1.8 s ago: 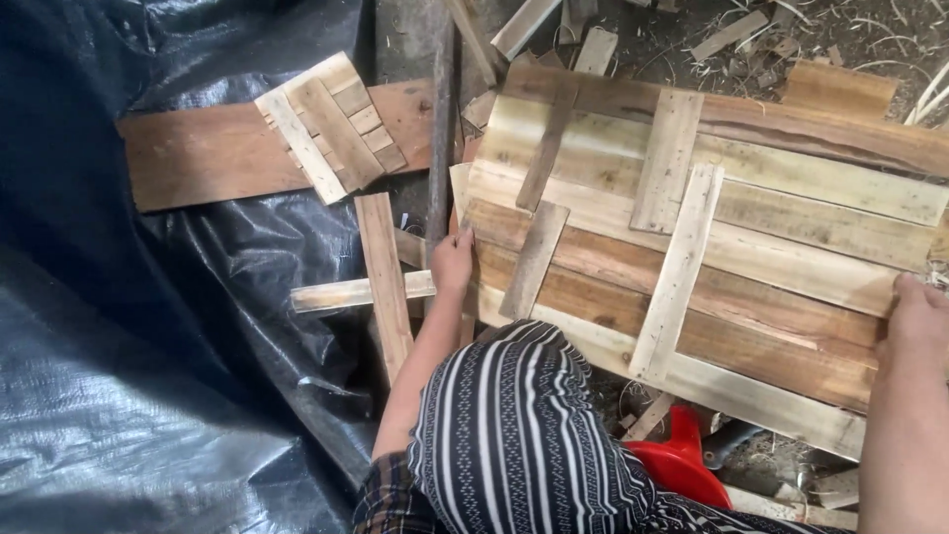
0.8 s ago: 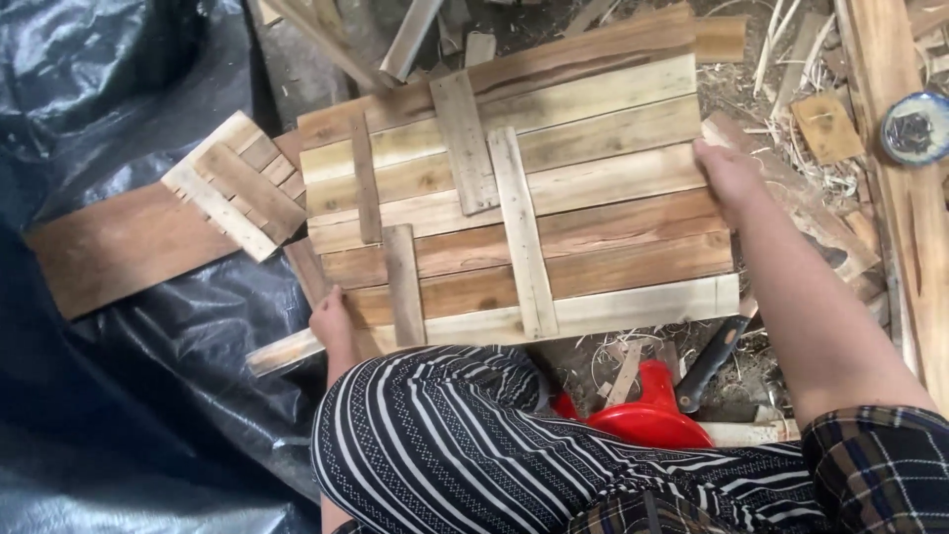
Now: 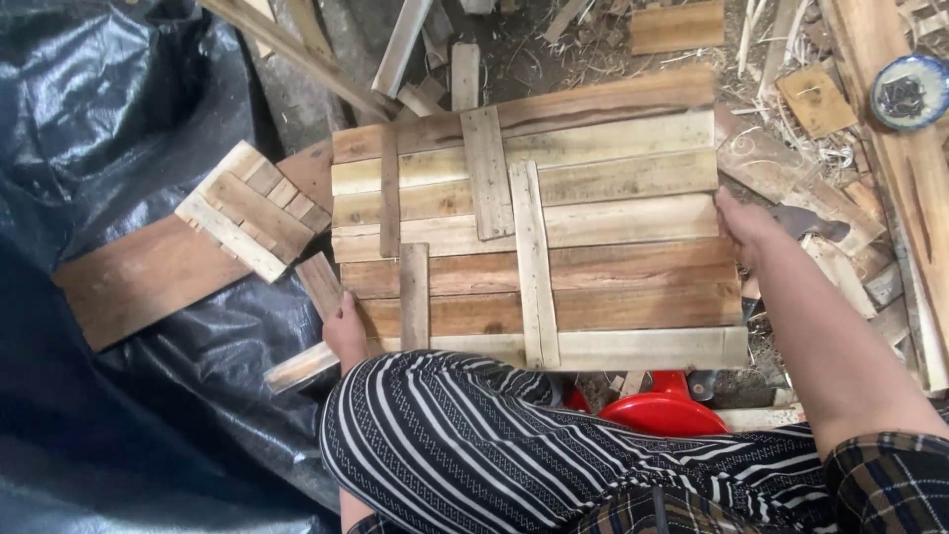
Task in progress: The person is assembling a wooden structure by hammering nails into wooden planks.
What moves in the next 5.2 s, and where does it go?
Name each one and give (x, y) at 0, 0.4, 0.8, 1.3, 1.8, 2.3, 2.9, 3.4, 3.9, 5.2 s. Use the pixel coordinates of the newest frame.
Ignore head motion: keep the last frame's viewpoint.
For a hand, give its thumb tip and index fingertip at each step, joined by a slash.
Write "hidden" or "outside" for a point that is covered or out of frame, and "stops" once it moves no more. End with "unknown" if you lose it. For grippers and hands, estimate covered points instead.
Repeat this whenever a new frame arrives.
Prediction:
wooden plank panel with cross battens: (531, 230) (515, 205) (480, 219) (487, 244) (490, 232) (475, 259) (480, 254) (469, 257) (472, 256) (526, 234)
left hand: (349, 292)/(349, 306) (339, 292)/(341, 309) (294, 302)/(298, 321) (299, 302)/(303, 322) (311, 314)/(319, 330) (311, 336)/(312, 349) (323, 331)/(312, 343) (321, 337)/(307, 347) (329, 329)/(311, 341) (369, 320)/(341, 321)
right hand: (716, 189)/(710, 225) (695, 151)/(698, 144) (658, 170)/(652, 178) (648, 204)/(643, 217) (637, 179)/(647, 189) (607, 208)/(630, 214) (651, 154)/(652, 157) (635, 152)/(641, 142) (632, 142)/(634, 140) (678, 214)/(703, 201)

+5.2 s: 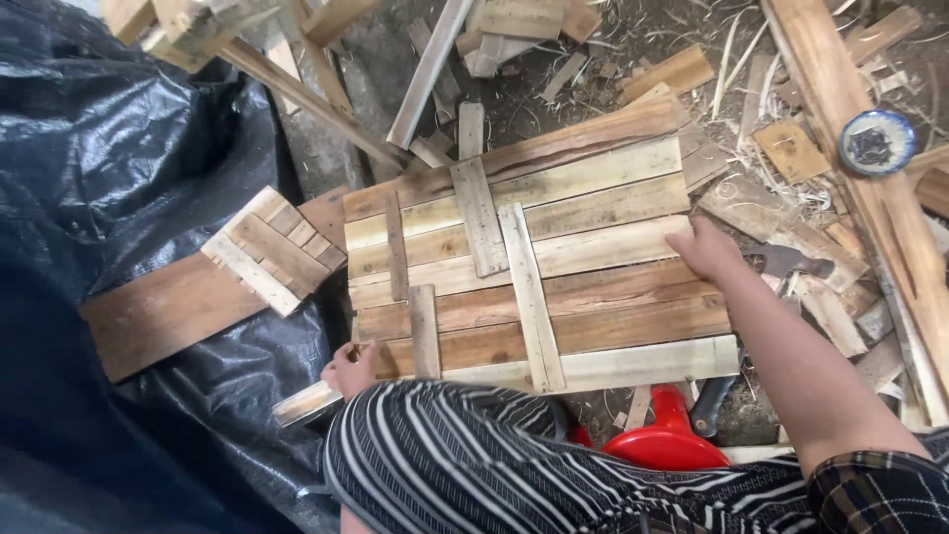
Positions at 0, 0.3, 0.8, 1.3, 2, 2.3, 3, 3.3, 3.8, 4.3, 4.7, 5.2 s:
left hand: (379, 347)/(353, 348) (367, 381)/(356, 380) (279, 450)/(269, 435) (548, 417)/(540, 367) (490, 363)/(472, 332) stops
right hand: (669, 235)/(693, 223) (677, 264)/(692, 264) (680, 271)/(689, 261) (850, 207)/(850, 205) (802, 192)/(823, 176) (818, 186)/(820, 186) (868, 174)/(870, 172) (870, 172)/(869, 176) (871, 171)/(870, 176) (836, 185)/(832, 179) (812, 195)/(824, 172) (842, 175)/(842, 180)

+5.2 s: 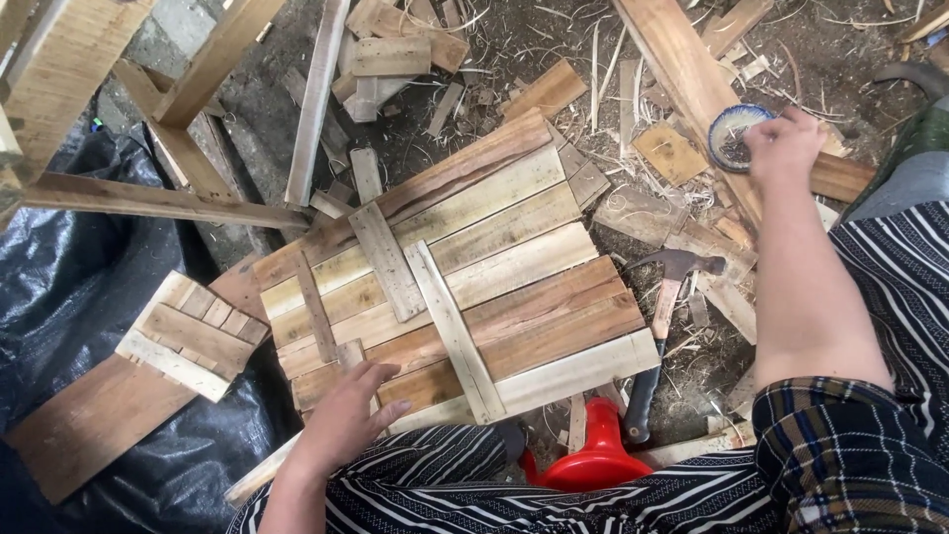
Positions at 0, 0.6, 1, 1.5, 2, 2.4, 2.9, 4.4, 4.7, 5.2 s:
small metal nail: hidden hidden hidden hidden hidden hidden (758, 63) (438, 279) (458, 259) (463, 288)
left hand: (410, 401)/(396, 367) (408, 404)/(395, 369) (406, 403)/(395, 369) (411, 403)/(398, 367) (402, 401)/(391, 368) (401, 392)/(387, 361) (414, 369)/(403, 342) (325, 290)/(405, 271) (349, 279)/(418, 264) (460, 298)/(465, 285)
right hand: (749, 134)/(751, 138) (778, 115)/(783, 102) (779, 124)/(788, 108) (780, 133)/(778, 125) (740, 141)/(745, 154) (724, 138)/(732, 127) (763, 61)/(783, 66) (444, 275)/(430, 262) (456, 256)/(460, 236) (464, 285)/(466, 272)

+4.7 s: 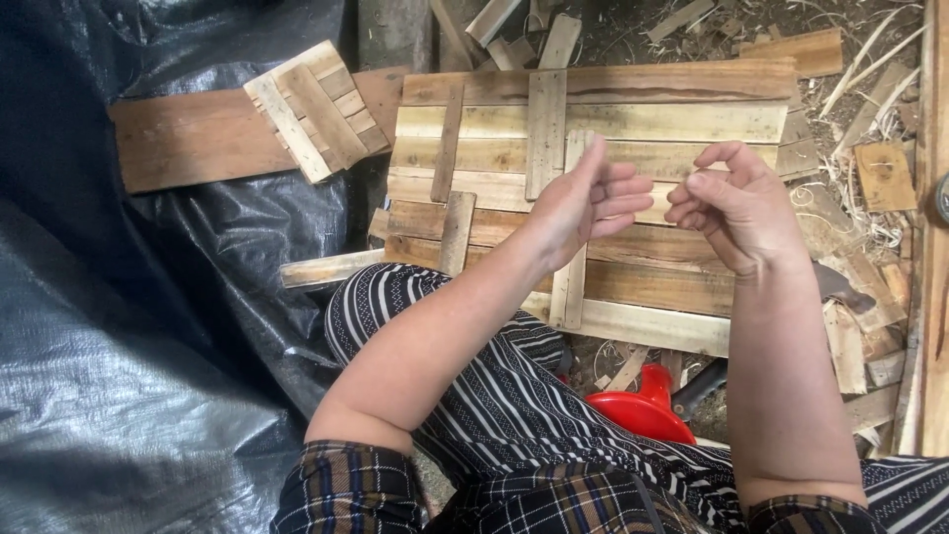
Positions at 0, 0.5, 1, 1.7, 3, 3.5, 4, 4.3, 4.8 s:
two-tone wooden slat: (857, 267) (857, 267) (857, 267) (871, 301) outside outside outside (741, 155) (695, 158)
small metal nail: (688, 179) (639, 216) (653, 188) (547, 132) (571, 137) (577, 138) (584, 144) (543, 131) (519, 128)
left hand: (593, 135)/(636, 164) (628, 225)/(635, 215) (643, 198)/(653, 185) (539, 143)/(547, 137) (558, 148)/(571, 133) (569, 147)/(580, 136) (583, 156)/(583, 134) (544, 148)/(551, 132) (517, 142)/(526, 129)
right hand: (696, 174)/(704, 158) (650, 213)/(655, 202) (696, 174)/(688, 175) (877, 321)/(883, 286) (937, 286)/(944, 298) outside outside (699, 267)/(705, 261) (674, 269)/(678, 267)

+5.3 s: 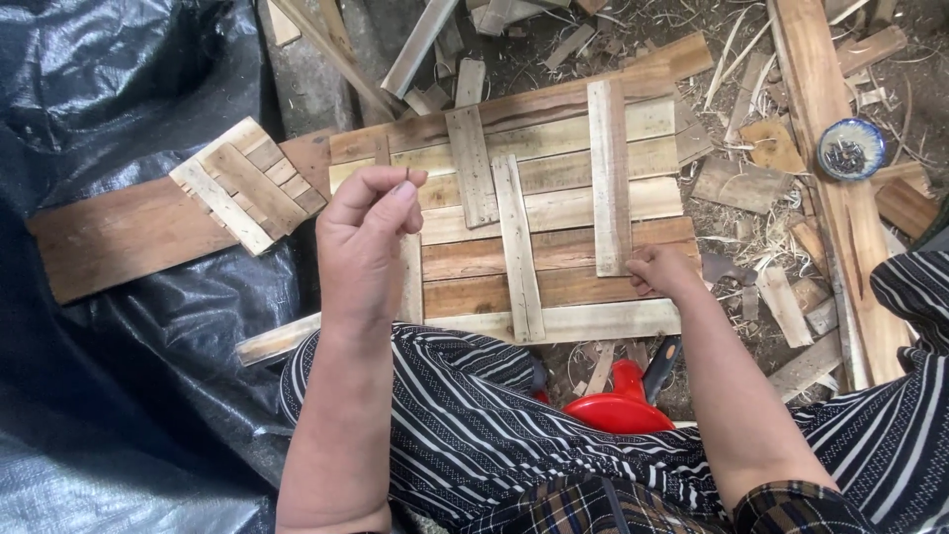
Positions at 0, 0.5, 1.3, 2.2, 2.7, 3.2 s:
two-tone wooden slat: (609, 178) (634, 164) (616, 166) (610, 164) (621, 166) (601, 194)
small metal nail: (408, 174) (415, 166) (440, 172) (443, 175) (372, 152) hidden
left hand: (409, 186)/(419, 169) (415, 178)/(421, 160) (433, 178)/(451, 171) (439, 183)/(451, 176) (377, 165)/(375, 154) (396, 186)/(375, 170)
right hand: (630, 267)/(634, 270) (688, 226)/(684, 226) (598, 254)/(618, 211) (612, 249)/(632, 208) (613, 250)/(633, 217) (745, 232)/(754, 224)

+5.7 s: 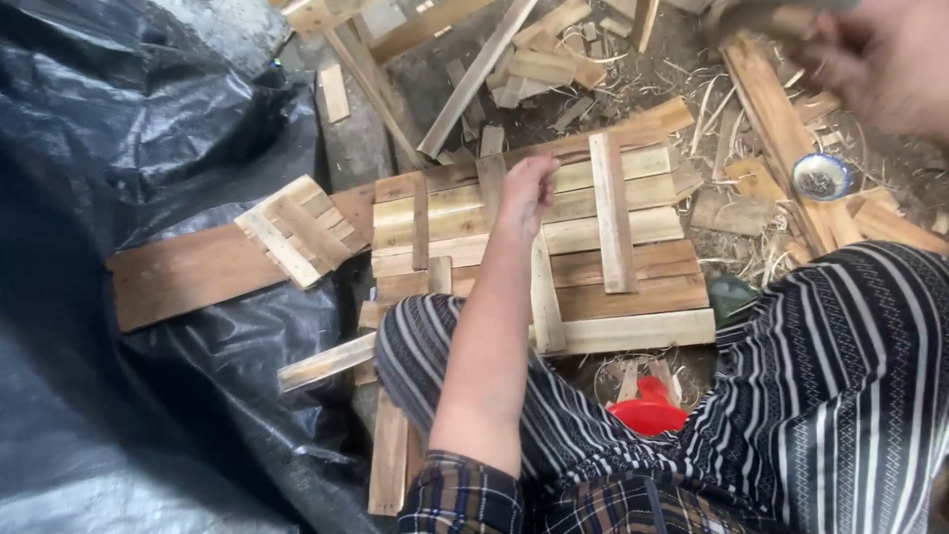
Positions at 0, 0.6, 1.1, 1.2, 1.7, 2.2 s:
claw hammer: (808, 30) (758, 113) (730, 132) (729, 132) (738, 113) (688, 129)
left hand: (553, 163)/(550, 161) (574, 158)/(582, 158) (610, 171)/(619, 172) (613, 166)/(617, 168) (576, 134)/(576, 133) (576, 91)/(576, 92)
right hand: (799, 64)/(798, 64) (736, 123)/(749, 123) (711, 144)/(717, 134) (710, 143)/(714, 137) (725, 118)/(723, 133) (674, 135)/(674, 142)

